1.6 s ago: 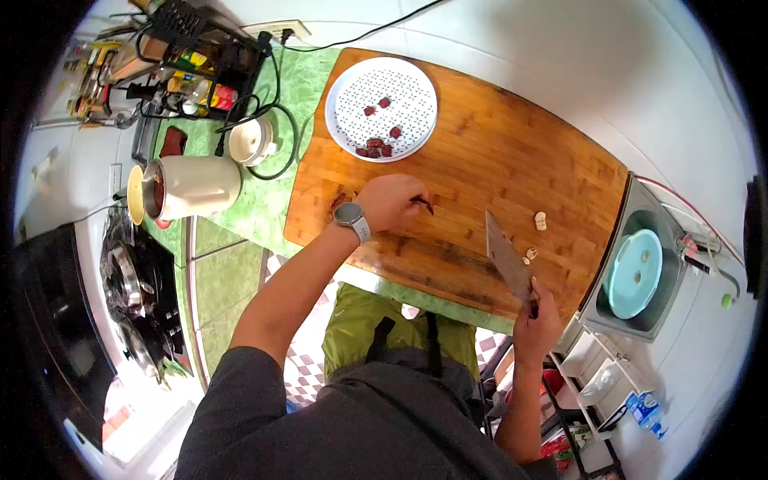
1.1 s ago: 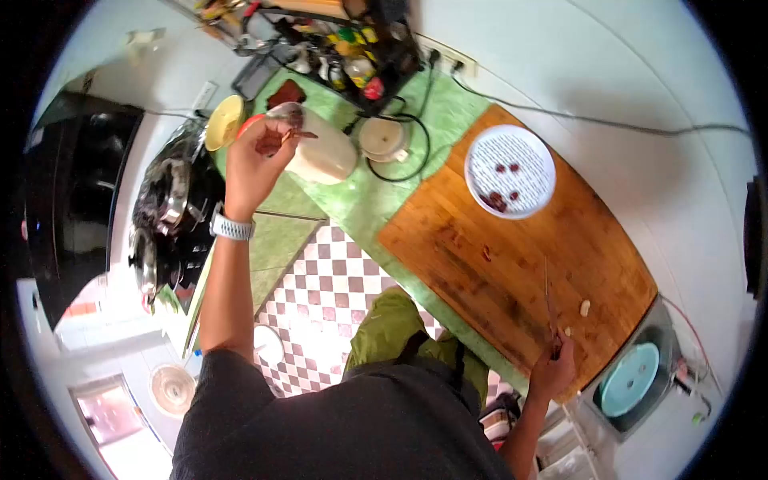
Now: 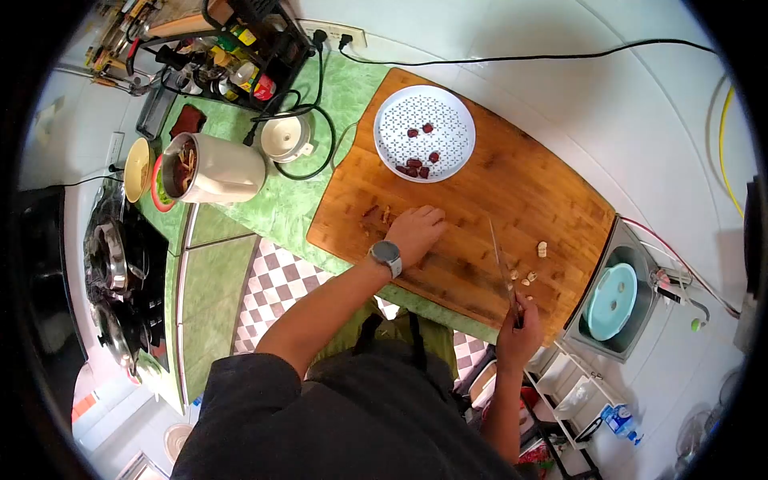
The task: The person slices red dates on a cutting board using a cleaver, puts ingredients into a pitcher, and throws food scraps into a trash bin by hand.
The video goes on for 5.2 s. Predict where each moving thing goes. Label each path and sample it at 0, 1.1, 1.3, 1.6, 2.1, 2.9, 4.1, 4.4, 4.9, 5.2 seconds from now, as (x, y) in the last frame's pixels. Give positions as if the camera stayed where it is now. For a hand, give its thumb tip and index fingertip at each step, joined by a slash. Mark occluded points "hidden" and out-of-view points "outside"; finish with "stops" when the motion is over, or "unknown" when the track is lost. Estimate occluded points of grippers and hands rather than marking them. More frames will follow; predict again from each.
steel cleaver: (502, 264) (505, 283) (509, 281) (509, 282) (508, 281) (478, 260) (440, 255) (436, 252) (448, 248) (450, 250)
oblong red date: (414, 163) (411, 159) (414, 142) (420, 139) stops
red date: (402, 169) (402, 169) (402, 169) (402, 169) (411, 194) (426, 234) (429, 235) (426, 231) (435, 230) (436, 228)
left hand: (435, 235)/(443, 226) (412, 160)/(412, 153) (414, 148)/(415, 140) (406, 131)/(409, 117) (406, 174)/(397, 164) (415, 242)/(422, 235) (416, 246)/(425, 237) (415, 246)/(424, 238) (420, 245)/(431, 234) (422, 243)/(432, 233)
right hand: (516, 308)/(519, 295) (516, 325)/(524, 309) (518, 325)/(526, 308) (519, 324)/(527, 308) (517, 320)/(523, 308) (477, 298)/(481, 297) (453, 292)/(456, 286) (455, 291)/(460, 288) (456, 279)/(461, 277) (460, 283)/(465, 282)

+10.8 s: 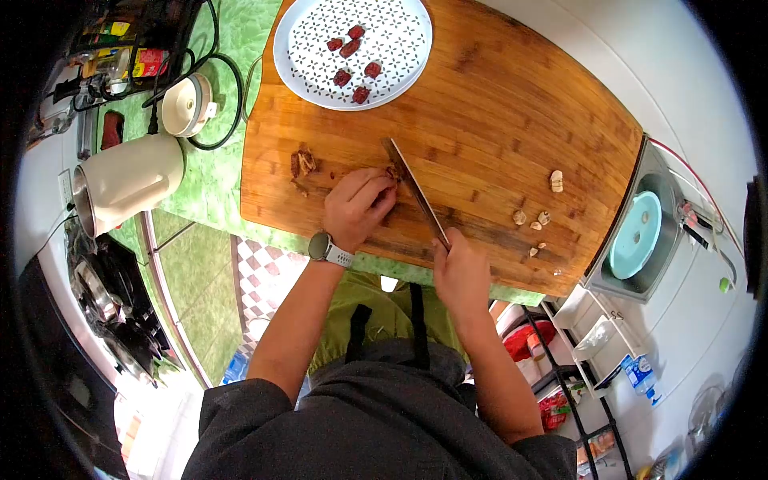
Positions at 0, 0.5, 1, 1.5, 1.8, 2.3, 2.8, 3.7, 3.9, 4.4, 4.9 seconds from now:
steel cleaver: (419, 194) (416, 201) (425, 193) (434, 182) (428, 193) (417, 194) (425, 197) (428, 200) (423, 199) (418, 202) (414, 198)
red date: (394, 175) (393, 174) (396, 169) (385, 166) stops
left hand: (390, 188)/(390, 180) (388, 191)/(388, 182) (392, 190)/(391, 178) (375, 181)/(376, 175) (376, 181)/(376, 174) (369, 181)/(370, 173) (385, 178)/(378, 167) (379, 169)/(375, 160) stops
right hand: (436, 242)/(443, 242) (438, 251)/(445, 246) (448, 242)/(455, 238) (440, 239)/(444, 238) (440, 245)/(448, 244) (436, 241)/(443, 240) (439, 246)/(447, 244) (449, 250)/(455, 250) stops

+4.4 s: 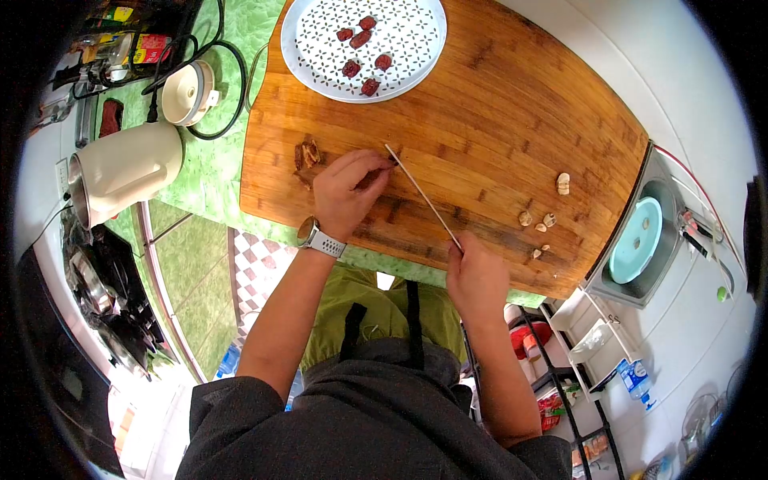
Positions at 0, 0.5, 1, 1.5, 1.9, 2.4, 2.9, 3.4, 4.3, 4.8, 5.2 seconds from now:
steel cleaver: (425, 199) (421, 194) (429, 190) (428, 192) (421, 192) (407, 190) (402, 181) (418, 171) (416, 200) (361, 218) (397, 222)
red date: (392, 160) (393, 161) (397, 161) (390, 161) (387, 161) (383, 154) (386, 151) (384, 163) (353, 186) (292, 188) hidden
left hand: (383, 170)/(381, 161) (387, 166)/(382, 156) (390, 164)/(385, 157) (381, 169)/(379, 162) (377, 167)/(374, 160) (374, 167)/(368, 159) (378, 173)/(372, 167) (374, 171)/(371, 168) (331, 194)/(325, 172) (290, 204)/(289, 192) (287, 179)/(274, 150)
right hand: (454, 255)/(456, 242) (456, 250)/(462, 248) (454, 244)/(462, 248) (450, 245)/(459, 246) (445, 244)/(451, 244) (450, 244)/(450, 236) (445, 241)/(452, 230) (432, 228)/(444, 224) (430, 258)/(441, 253) (379, 275)/(395, 271) (408, 284)/(421, 278)

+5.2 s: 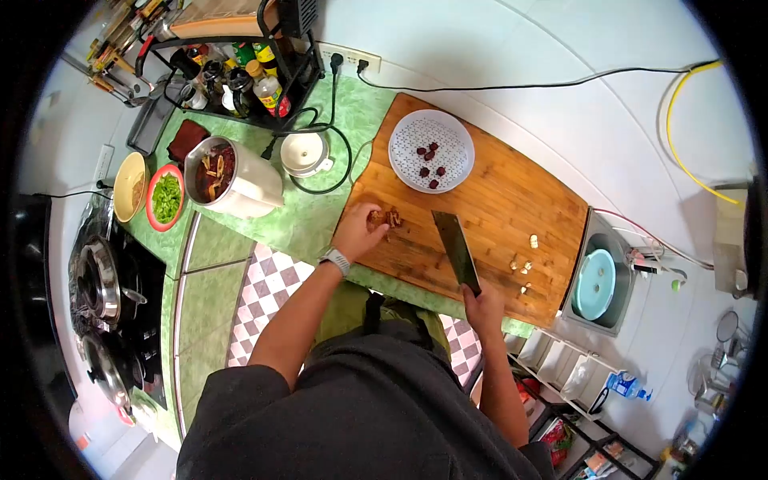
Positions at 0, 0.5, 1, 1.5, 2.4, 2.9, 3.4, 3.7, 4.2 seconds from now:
steel cleaver: (456, 252) (446, 271) (456, 278) (480, 283) (503, 289) (510, 295) (512, 300) stops
pile of date pits and scraps: (386, 218) (398, 231) (391, 229) (401, 233) (396, 229) (400, 232) (398, 234) (405, 228) (404, 230)
left hand: (385, 228)/(378, 209) (385, 248)/(403, 231) (390, 231)/(394, 225) (400, 236)/(404, 227) (403, 232)/(402, 226) (407, 234)/(406, 227) (407, 240)/(407, 229) (409, 233)/(411, 223) (409, 233)/(411, 228)
right hand: (464, 286)/(468, 286) (479, 299)/(480, 288) (488, 304)/(487, 293) (501, 314)/(504, 302) (530, 311)/(533, 303) (536, 317)/(538, 305) (538, 316)/(541, 307) stops

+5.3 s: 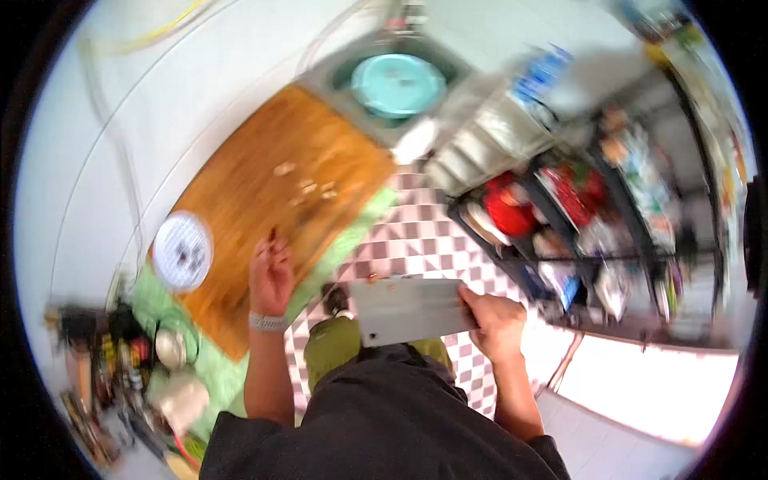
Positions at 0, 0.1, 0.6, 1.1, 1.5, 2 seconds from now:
steel cleaver: (410, 311) (457, 327) (594, 388) (609, 404) (628, 388) (638, 360)
pile of date pits and scraps: (272, 239) (328, 233) (580, 314) (612, 354) (629, 332) hidden
left hand: (263, 254)/(268, 237) (313, 247)/(322, 234) (579, 310)/(579, 311) (612, 352)/(612, 351) (629, 332)/(629, 332) (628, 302)/(628, 299)
right hand: (472, 307)/(465, 290) (512, 334)/(512, 315) (596, 408)/(606, 400) (607, 422)/(615, 416) (627, 405)/(635, 397) (640, 373)/(644, 365)

